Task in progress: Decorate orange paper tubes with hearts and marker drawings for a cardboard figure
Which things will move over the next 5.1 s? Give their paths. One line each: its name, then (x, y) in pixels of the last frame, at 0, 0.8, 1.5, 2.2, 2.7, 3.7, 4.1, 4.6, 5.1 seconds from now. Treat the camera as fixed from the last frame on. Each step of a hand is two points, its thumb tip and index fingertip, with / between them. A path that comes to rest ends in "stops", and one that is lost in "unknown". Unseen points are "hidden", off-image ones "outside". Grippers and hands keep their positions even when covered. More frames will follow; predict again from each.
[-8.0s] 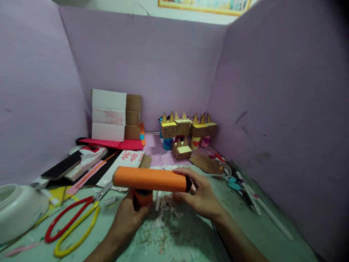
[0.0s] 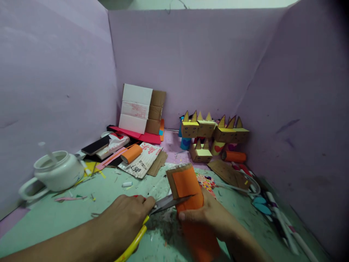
long orange paper tube: (193, 211) (191, 213) (190, 214) (203, 199) (189, 217) (182, 216) (174, 190) (173, 175) (175, 179)
red and yellow scissors: (144, 222) (142, 220) (139, 224) (130, 205) (147, 182) (151, 184) (142, 166) (139, 172) (143, 178)
left hand: (138, 219)/(150, 219) (137, 222)/(147, 214) (133, 234)/(147, 228) (139, 201)/(146, 200) (169, 171)/(161, 175) (172, 176)/(167, 180) (159, 156)/(155, 158) (149, 158)/(148, 152) (154, 162)/(154, 162)
right hand: (177, 218)/(178, 209) (175, 220)/(174, 210) (176, 222)/(175, 212) (194, 198)/(190, 191) (188, 204)/(174, 202) (163, 236)/(165, 203) (189, 198)/(175, 190) (214, 167)/(194, 165) (204, 169)/(191, 177)

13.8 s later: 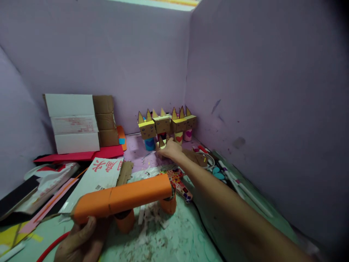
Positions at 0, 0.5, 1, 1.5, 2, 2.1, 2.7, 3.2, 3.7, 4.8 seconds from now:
long orange paper tube: (123, 197) (125, 195) (124, 195) (124, 193) (117, 194) (115, 194) (115, 196) (121, 197) (121, 196) (99, 191)
cardboard animal head with pointed ears: (164, 149) (190, 166) (192, 176) (184, 175) (177, 177) (175, 176) (174, 181) (175, 181) (175, 181) (169, 150)
left hand: (96, 215)/(90, 195) (100, 214)/(96, 193) (99, 213)/(95, 193) (98, 210)/(95, 191) (86, 208)/(85, 189) (83, 207)/(84, 189) (83, 215)/(81, 194) (85, 215)/(85, 199) (88, 215)/(87, 197) (50, 214)/(47, 196)
right hand: (156, 149)/(169, 140) (199, 181)/(183, 152) (203, 190)/(186, 155) (191, 190)/(176, 156) (182, 193)/(168, 156) (180, 192)/(166, 156) (179, 194)/(164, 161) (177, 194)/(166, 162) (178, 196)/(166, 162) (162, 186)/(158, 162)

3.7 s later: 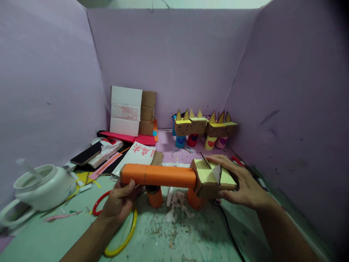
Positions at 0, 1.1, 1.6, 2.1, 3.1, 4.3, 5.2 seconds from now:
long orange paper tube: (159, 175) (146, 165) (135, 162) (132, 163) hidden hidden (146, 185)
short orange paper tube: (154, 196) (154, 196) (158, 194) (161, 193) (149, 198) (173, 148) (176, 143)
short orange paper tube: (195, 199) (195, 199) (188, 197) (181, 196) (163, 233) (172, 158) (173, 153)
cardboard animal head with pointed ears: (212, 178) (208, 150) stops
left hand: (136, 180)/(135, 167) (118, 169)/(117, 156) (117, 168)/(114, 164) (112, 169)/(110, 164) unknown
right hand: (214, 192)/(205, 159) (208, 176)/(205, 155) (175, 201)/(153, 189) (185, 212)/(179, 178) (173, 237)/(155, 217) (177, 164)/(177, 161) (265, 170)/(256, 170)

